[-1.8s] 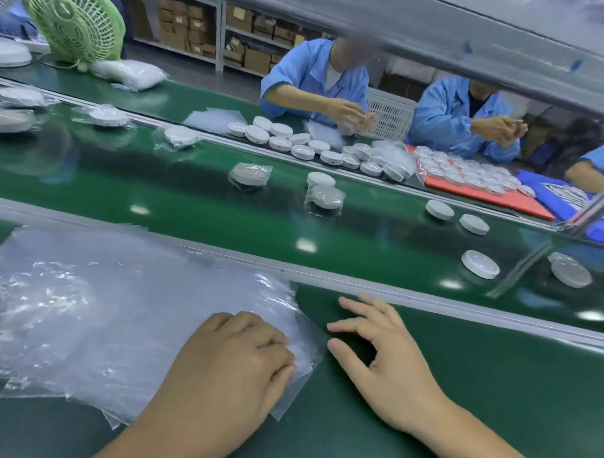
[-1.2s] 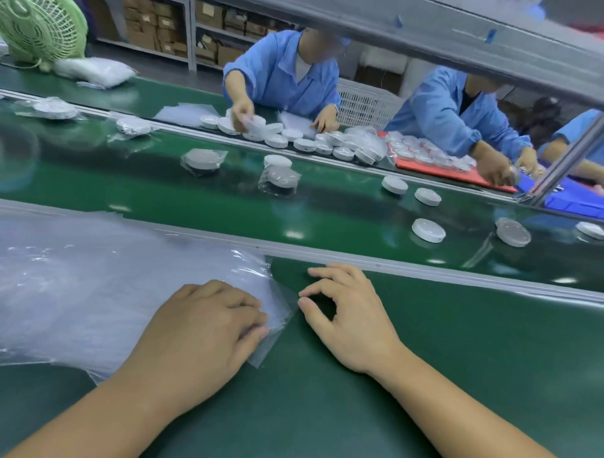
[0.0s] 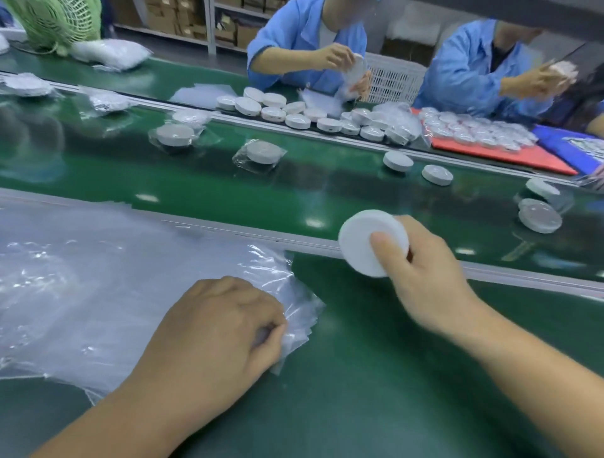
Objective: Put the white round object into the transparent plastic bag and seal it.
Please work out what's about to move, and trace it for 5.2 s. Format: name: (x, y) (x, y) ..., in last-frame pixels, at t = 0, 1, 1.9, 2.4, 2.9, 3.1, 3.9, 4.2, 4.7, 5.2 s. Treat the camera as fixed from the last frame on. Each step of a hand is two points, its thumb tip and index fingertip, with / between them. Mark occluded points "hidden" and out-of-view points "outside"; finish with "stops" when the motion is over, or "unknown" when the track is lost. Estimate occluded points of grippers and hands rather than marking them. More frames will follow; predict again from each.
white round light: (373, 243) (319, 293) (304, 325) (332, 294) (335, 291) (342, 285) (299, 321) (310, 318) (325, 283) (314, 300)
transparent plastic bag: hidden hidden hidden hidden hidden hidden (273, 324) (263, 341) (276, 323) (277, 325)
left hand: (285, 332)/(278, 343) (266, 299)/(266, 301) (256, 295)/(259, 302) (274, 320)/(282, 290) (263, 324)/(268, 326) (256, 319)/(267, 313) (259, 302)/(258, 296) (302, 370)/(298, 296) (315, 353)/(291, 254) (322, 351)/(298, 254)
right hand: (377, 231)/(368, 230) (350, 289)/(327, 279) (338, 315)/(304, 316) (349, 291)/(358, 278) (348, 287)/(354, 272) (353, 281)/(360, 265) (327, 312)/(316, 311) (327, 307)/(333, 293) (348, 278)/(355, 263) (341, 287)/(347, 266)

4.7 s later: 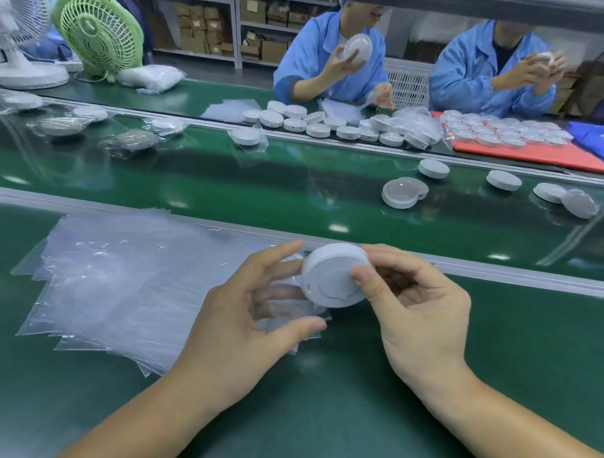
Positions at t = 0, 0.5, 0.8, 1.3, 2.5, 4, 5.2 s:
white round light: (335, 275) (324, 287) (329, 282) (299, 285) (314, 138) stops
white round light: (400, 194) (400, 194) (400, 194) (400, 194) (315, 184) (305, 299) (354, 261)
transparent plastic bag: (293, 307) (293, 309) (297, 305) (312, 337) (314, 139) stops
left hand: (328, 339)/(307, 250) (334, 336)/(312, 250) (327, 326)/(308, 250) (299, 269)/(301, 247) (292, 313)/(292, 322) (275, 287)/(286, 284) (279, 285)/(294, 279)
right hand: (358, 273)/(365, 259) (351, 279)/(356, 261) (352, 274)/(360, 261) (323, 296)/(335, 291) (315, 185)/(312, 180) (327, 308)/(310, 309) (367, 247)/(363, 228)

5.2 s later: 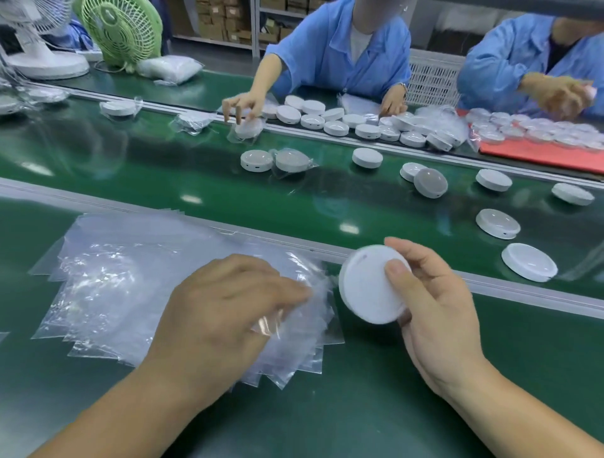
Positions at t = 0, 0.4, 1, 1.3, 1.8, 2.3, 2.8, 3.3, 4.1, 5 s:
white round light: (374, 284) (379, 281) (326, 312) (328, 287) (311, 286) (306, 299) (384, 164) (321, 160) stops
white round light: (497, 224) (497, 224) (497, 224) (497, 224) (497, 224) (497, 224) (497, 224) (360, 192) (413, 314) (367, 321)
transparent plastic bag: (288, 312) (305, 319) (284, 330) (321, 310) (313, 318) (325, 326) (383, 163) (321, 162) stops
left hand: (293, 305)/(309, 300) (307, 344)/(309, 351) (328, 350)/(324, 311) (342, 329)/(344, 271) (310, 290)/(304, 266) (331, 298)/(307, 279) (307, 345)/(316, 335) (317, 380)/(322, 363) (303, 348)/(300, 357) (312, 337)/(312, 332)
right hand: (387, 267)/(383, 247) (392, 275)/(389, 258) (350, 320)/(347, 311) (347, 310)/(344, 292) (332, 312)/(326, 283) (334, 319)/(350, 328) (421, 173)/(416, 176) (368, 181)/(379, 196) (423, 309)/(401, 280) (391, 338)/(372, 326)

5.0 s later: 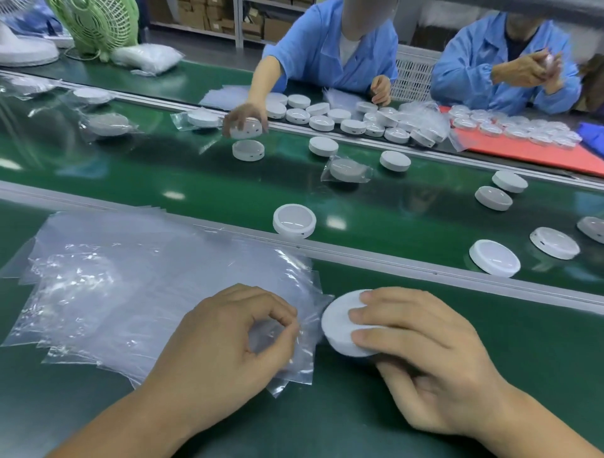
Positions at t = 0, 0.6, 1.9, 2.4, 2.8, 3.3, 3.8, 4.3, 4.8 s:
white round light: (351, 323) (333, 327) (233, 138) stops
white round light: (294, 220) (294, 220) (294, 220) (294, 220) (201, 180) (312, 311) (308, 307) (306, 311) (274, 247)
transparent plastic bag: (294, 335) (285, 349) (234, 138) stops
transparent plastic bag: hidden hidden hidden hidden hidden (270, 337) (273, 334) (275, 334) (277, 253)
left hand: (298, 335)/(299, 330) (293, 326)/(302, 333) (297, 360)/(298, 372) (308, 377)/(311, 369) (286, 368)/(285, 373) (275, 314)/(279, 323) (282, 309)/(294, 296) (312, 370)/(313, 297) (266, 281)/(260, 245)
right hand: (376, 334)/(357, 323) (359, 338)/(337, 337) (211, 174)/(228, 167) (217, 196)/(228, 183) (202, 203)/(208, 171) (339, 322)/(306, 306) (337, 314)/(310, 318) (324, 325)/(329, 301) (292, 234)/(290, 225)

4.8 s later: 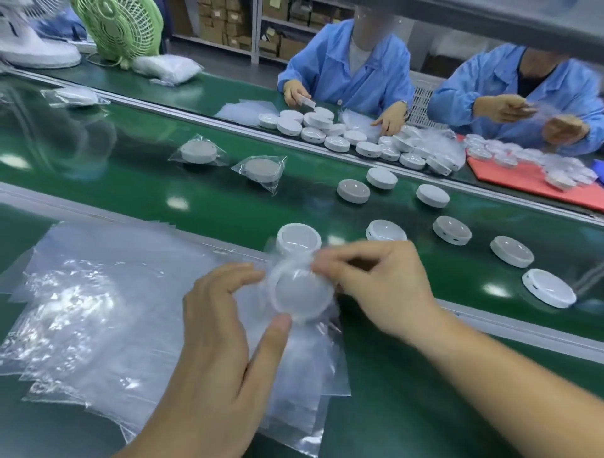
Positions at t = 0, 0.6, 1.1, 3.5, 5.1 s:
white round light: (299, 288) (285, 183) stops
white round light: (298, 240) (298, 224) (363, 375) (314, 181) (314, 181)
white round light: (512, 251) (512, 251) (512, 251) (413, 220) (390, 309)
transparent plastic bag: (299, 291) (282, 184) stops
transparent plastic bag: hidden hidden (304, 398) (314, 181) (314, 181)
left hand: (287, 326)/(282, 283) (295, 398)/(293, 402) (308, 401)/(310, 386) (278, 416)/(273, 418) unknown
right hand: (313, 267)/(312, 259) (277, 215)/(289, 222) (361, 379)/(357, 365) (405, 219)/(400, 207) (421, 291)/(415, 268)

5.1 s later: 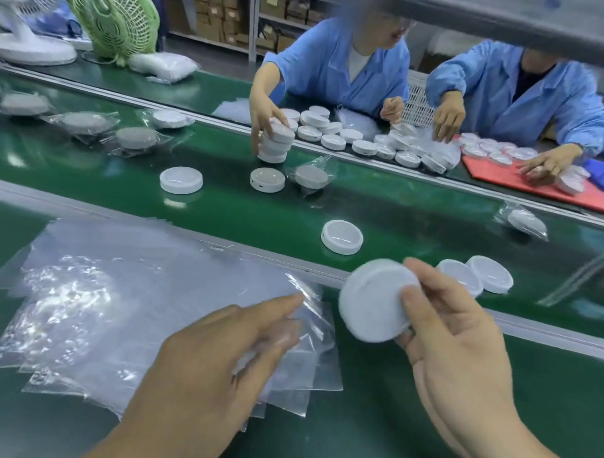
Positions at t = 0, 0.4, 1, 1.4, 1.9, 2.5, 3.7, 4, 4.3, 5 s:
white round light: (379, 300) (394, 317) (308, 382) (300, 257) (266, 149) stops
white round light: (342, 237) (342, 237) (342, 237) (342, 237) (247, 213) (389, 367) (313, 264) (313, 175) stops
white round light: (459, 278) (459, 278) (459, 278) (459, 278) (459, 278) (459, 278) (459, 278) (459, 278) (271, 221) (410, 343)
transparent plastic bag: hidden (300, 419) (273, 395) (298, 258) (263, 149) stops
transparent plastic bag: hidden hidden hidden hidden hidden (296, 412) (313, 267) (314, 175) stops
right hand: (409, 283)/(404, 262) (407, 315)/(398, 275) (326, 378)/(335, 363) (313, 226)/(313, 234) (233, 223)/(250, 207) (397, 347)/(356, 323) (328, 251)/(328, 244) (290, 184)/(299, 196) (270, 240)/(291, 220) (418, 320)/(400, 300)

